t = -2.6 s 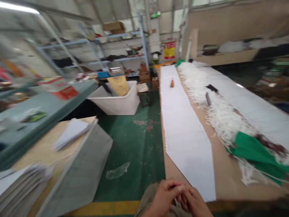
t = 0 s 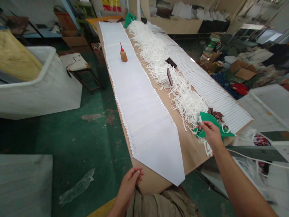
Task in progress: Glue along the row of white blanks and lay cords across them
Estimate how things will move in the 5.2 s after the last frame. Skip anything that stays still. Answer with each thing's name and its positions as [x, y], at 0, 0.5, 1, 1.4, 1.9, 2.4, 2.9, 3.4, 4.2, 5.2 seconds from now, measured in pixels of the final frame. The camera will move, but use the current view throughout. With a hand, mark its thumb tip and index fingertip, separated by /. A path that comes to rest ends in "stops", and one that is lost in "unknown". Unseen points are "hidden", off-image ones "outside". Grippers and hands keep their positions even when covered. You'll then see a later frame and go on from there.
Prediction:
white flat cord: [200, 122] [163, 181] [160, 155] [160, 145] [159, 140] stops
left hand: [142, 170]/[143, 169] [163, 178]/[163, 184] [143, 166]/[141, 172] [140, 159]/[139, 164] [140, 154]/[140, 157] [140, 153]/[140, 155] [139, 153]/[140, 155] [139, 154]/[140, 156] [139, 153]/[140, 156] [179, 153]/[182, 148]
right hand: [200, 124]/[199, 125] [165, 176]/[167, 178] [174, 145]/[177, 147] [177, 135]/[180, 137] [176, 130]/[179, 132] [175, 129]/[177, 131] [175, 128]/[176, 131] [174, 129]/[177, 131] [175, 129]/[176, 131] [188, 142]/[192, 146]

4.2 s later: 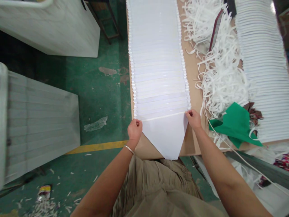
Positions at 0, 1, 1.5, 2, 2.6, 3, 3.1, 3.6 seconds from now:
white flat cord: hidden [199, 119] [193, 156] [153, 139] [158, 130] [160, 114] [160, 114] [161, 112]
left hand: [140, 122]/[140, 124] [181, 140]/[188, 136] [184, 151]/[186, 155] [160, 151]/[160, 154] [140, 132]/[139, 135] [139, 120]/[138, 123] [139, 120]/[139, 122] [139, 118]/[139, 120]
right hand: [186, 112]/[187, 115] [197, 133]/[199, 138] [204, 156]/[204, 160] [168, 145]/[166, 145] [180, 126]/[182, 128] [185, 111]/[186, 114] [185, 110]/[186, 113] [186, 108]/[186, 111]

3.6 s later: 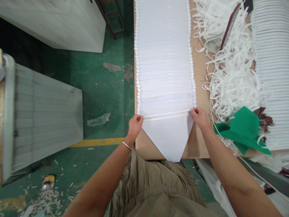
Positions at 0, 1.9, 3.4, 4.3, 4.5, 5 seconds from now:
white flat cord: hidden [214, 111] [168, 109] stops
left hand: [143, 118]/[142, 120] [164, 127]/[166, 126] [142, 114]/[141, 116] [141, 114]/[141, 116] [142, 114]/[141, 116] [142, 117]/[140, 116]
right hand: [191, 110]/[191, 113] [215, 114]/[209, 117] [192, 106]/[193, 110] [191, 107]/[192, 109] [190, 107]/[191, 109] [207, 92]/[208, 89]

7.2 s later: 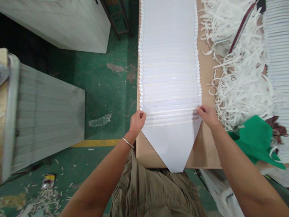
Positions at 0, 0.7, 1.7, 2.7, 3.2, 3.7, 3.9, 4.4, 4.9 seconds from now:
white flat cord: hidden hidden [211, 91] [171, 132] [171, 109] [170, 105] stops
left hand: [145, 114]/[145, 117] [145, 114]/[144, 116] [149, 120]/[148, 119] [152, 133]/[151, 135] [144, 114]/[143, 116] [145, 110]/[144, 112] [145, 109]/[144, 112] [145, 109]/[144, 112] [144, 108]/[142, 109]
right hand: [197, 108]/[198, 112] [196, 109]/[197, 111] [212, 96]/[211, 95] [192, 133]/[193, 135] [198, 108]/[199, 111] [197, 103]/[198, 106] [196, 103]/[198, 106] [196, 103]/[198, 106] [209, 92]/[209, 90]

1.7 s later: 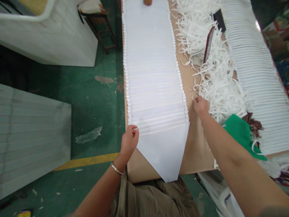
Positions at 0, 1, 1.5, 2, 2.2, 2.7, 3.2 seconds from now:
white flat cord: [194, 96] [160, 139] [159, 116] [158, 113] stops
left hand: [137, 130]/[137, 128] [141, 143]/[140, 146] [132, 124]/[131, 127] [133, 120]/[133, 122] [133, 120]/[133, 122] [133, 119]/[133, 122] [132, 118]/[130, 120]
right hand: [195, 100]/[194, 99] [180, 138]/[181, 140] [183, 113]/[185, 116] [182, 108]/[184, 111] [182, 108]/[184, 111] [181, 108]/[184, 111] [192, 98]/[192, 95]

